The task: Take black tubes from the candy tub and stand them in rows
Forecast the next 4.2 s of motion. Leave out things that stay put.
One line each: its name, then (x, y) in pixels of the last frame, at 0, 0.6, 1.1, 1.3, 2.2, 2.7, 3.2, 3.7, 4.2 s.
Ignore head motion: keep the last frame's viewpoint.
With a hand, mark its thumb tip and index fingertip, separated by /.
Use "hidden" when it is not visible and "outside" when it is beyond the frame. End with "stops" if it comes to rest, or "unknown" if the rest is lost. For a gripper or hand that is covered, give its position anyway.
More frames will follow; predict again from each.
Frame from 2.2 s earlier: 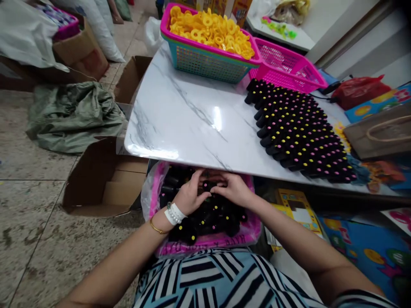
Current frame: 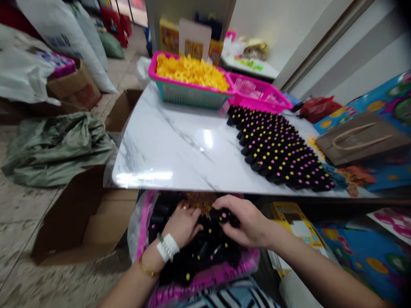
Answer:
black tube with pink dot: (223, 216) (210, 166) (226, 139) (233, 121) (234, 128) stops
black tube with pink dot: hidden hidden hidden hidden (199, 212) (205, 210) (210, 209) (213, 211) (216, 213)
left hand: (201, 224)/(202, 217) (193, 221)/(200, 209) (197, 216)/(199, 208) (196, 214)/(199, 207) (204, 216)/(198, 212) (191, 213)/(193, 210) (200, 218)/(204, 210) (196, 217)/(201, 215) (198, 220)/(203, 214)
right hand: (228, 222)/(214, 210) (217, 171)/(201, 156) (232, 145)/(224, 134) (235, 127)/(233, 121) (206, 217)/(199, 208) (200, 207)/(194, 208) (212, 215)/(204, 205) (219, 214)/(210, 208) (217, 220)/(211, 205)

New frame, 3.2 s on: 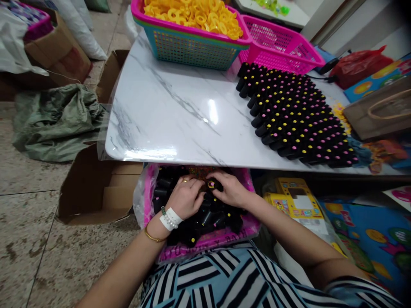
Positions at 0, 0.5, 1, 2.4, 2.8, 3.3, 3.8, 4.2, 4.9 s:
black tube with pink dot: (213, 184) (216, 186) (218, 188) hidden hidden hidden (214, 189) (241, 117) (232, 74)
left hand: (202, 193)/(206, 186) (198, 192)/(203, 190) (200, 194)/(206, 189) (186, 181)/(184, 173) (193, 186)/(191, 178) (189, 186)/(186, 177) (192, 189)/(197, 177) (190, 189)/(199, 178) (189, 185)/(191, 173)
right hand: (215, 190)/(206, 180) (221, 189)/(213, 183) (219, 195)/(213, 181) (216, 195)/(216, 195) (214, 194)/(213, 188) (209, 191)/(209, 189) (216, 195)/(209, 183) (252, 125)/(243, 112) (229, 80)/(229, 69)

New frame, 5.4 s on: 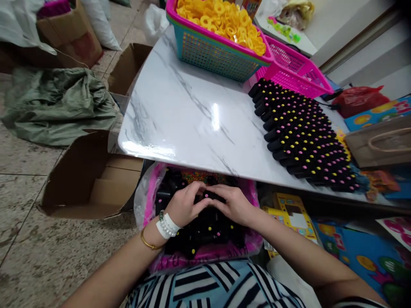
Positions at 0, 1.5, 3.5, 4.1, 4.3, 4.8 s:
black tube with pink dot: (205, 194) (207, 193) (248, 90) (254, 96) stops
black tube with pink dot: hidden hidden hidden (209, 205) (210, 204) (210, 189)
left hand: (210, 200)/(207, 190) (197, 202)/(193, 194) unknown
right hand: (212, 201)/(204, 190) (207, 197)/(204, 188) (245, 91)/(250, 88) (226, 213)/(215, 199) (217, 214)/(210, 200) (217, 198)/(213, 196)

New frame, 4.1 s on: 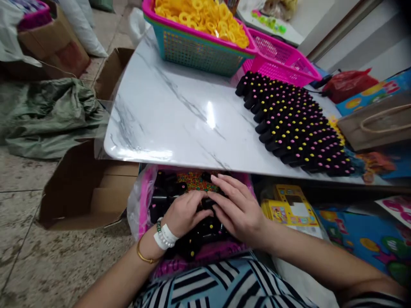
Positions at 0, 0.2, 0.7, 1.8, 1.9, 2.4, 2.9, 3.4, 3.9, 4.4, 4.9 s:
black tube with pink dot: (206, 202) (207, 201) (208, 186) (213, 193) (211, 191) (219, 199) (241, 142) stops
black tube with pink dot: hidden hidden hidden hidden hidden hidden hidden (214, 192) (211, 202) (217, 200) (225, 201)
left hand: (212, 210)/(208, 197) (214, 212)/(210, 198) (197, 203)/(193, 194) (193, 188)/(187, 175) (197, 184)/(187, 178) (195, 188)/(194, 178) (198, 192)/(197, 183) (203, 189)/(200, 192) (206, 181)/(211, 172) (203, 182)/(205, 175) (192, 201)/(193, 190)
right hand: (221, 208)/(208, 195) (214, 210)/(207, 197) (215, 194)/(210, 193) (216, 198)/(209, 190) (214, 196)/(209, 192) (226, 204)/(218, 193) (247, 153)/(254, 140) (214, 195)/(207, 186) (209, 206)/(201, 196) (215, 201)/(206, 193) (219, 204)/(212, 194)

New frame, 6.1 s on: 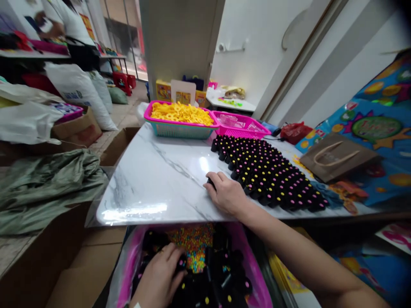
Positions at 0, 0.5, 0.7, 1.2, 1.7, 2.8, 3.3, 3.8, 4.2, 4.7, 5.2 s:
black tube with pink dot: (211, 181) hidden hidden hidden (217, 155) stops
black tube with pink dot: (181, 263) (178, 262) (176, 263) (178, 263) (172, 252) (192, 252) (189, 256) (207, 254) (216, 189) stops
left hand: (177, 268)/(186, 253) (172, 268)/(182, 251) (172, 269)/(181, 253) (175, 269)/(182, 252) (179, 257)/(178, 241) (175, 250)/(165, 239) (173, 261)/(172, 246) (177, 256)/(174, 247) (179, 260)/(183, 247) (176, 256)/(185, 241) (177, 260)/(187, 246)
right hand: (206, 184)/(207, 177) (203, 147)/(208, 145) (205, 147)/(209, 145) (208, 146)/(208, 145) (192, 267)/(176, 248) (192, 256)/(191, 243) (192, 260)/(186, 254) (211, 269)/(207, 248) (217, 195)/(217, 186) (204, 264)/(208, 258) (217, 265)/(211, 248)

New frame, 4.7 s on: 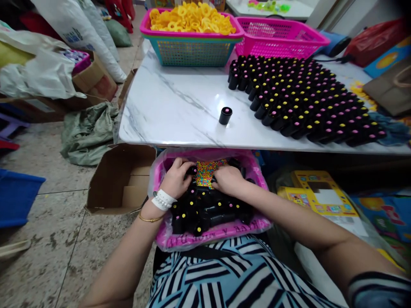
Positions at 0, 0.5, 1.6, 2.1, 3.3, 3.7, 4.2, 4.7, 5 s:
black tube with pink dot: (215, 180) (219, 175) (216, 176) (236, 148) (237, 118) stops
black tube with pink dot: (191, 170) (193, 171) (192, 168) (192, 171) (214, 178) (216, 176) (226, 139) (219, 174) (239, 131)
black tube: hidden hidden hidden hidden hidden (193, 168) (197, 170) (201, 170) (204, 170)
left hand: (189, 174)/(196, 164) (190, 175)/(198, 167) (194, 173)/(196, 161) (195, 176)/(196, 166) (191, 170)/(188, 163) (194, 172)/(193, 163) (199, 174)/(202, 161) (210, 185)/(219, 163) (204, 177)/(210, 162)
right hand: (214, 183)/(217, 180) (223, 180)/(219, 170) (221, 181)/(212, 172) (236, 156)/(237, 144) (214, 184)/(208, 177) (220, 182)/(214, 171) (229, 145)/(231, 140) (221, 181)/(218, 170) (237, 139)/(240, 132)

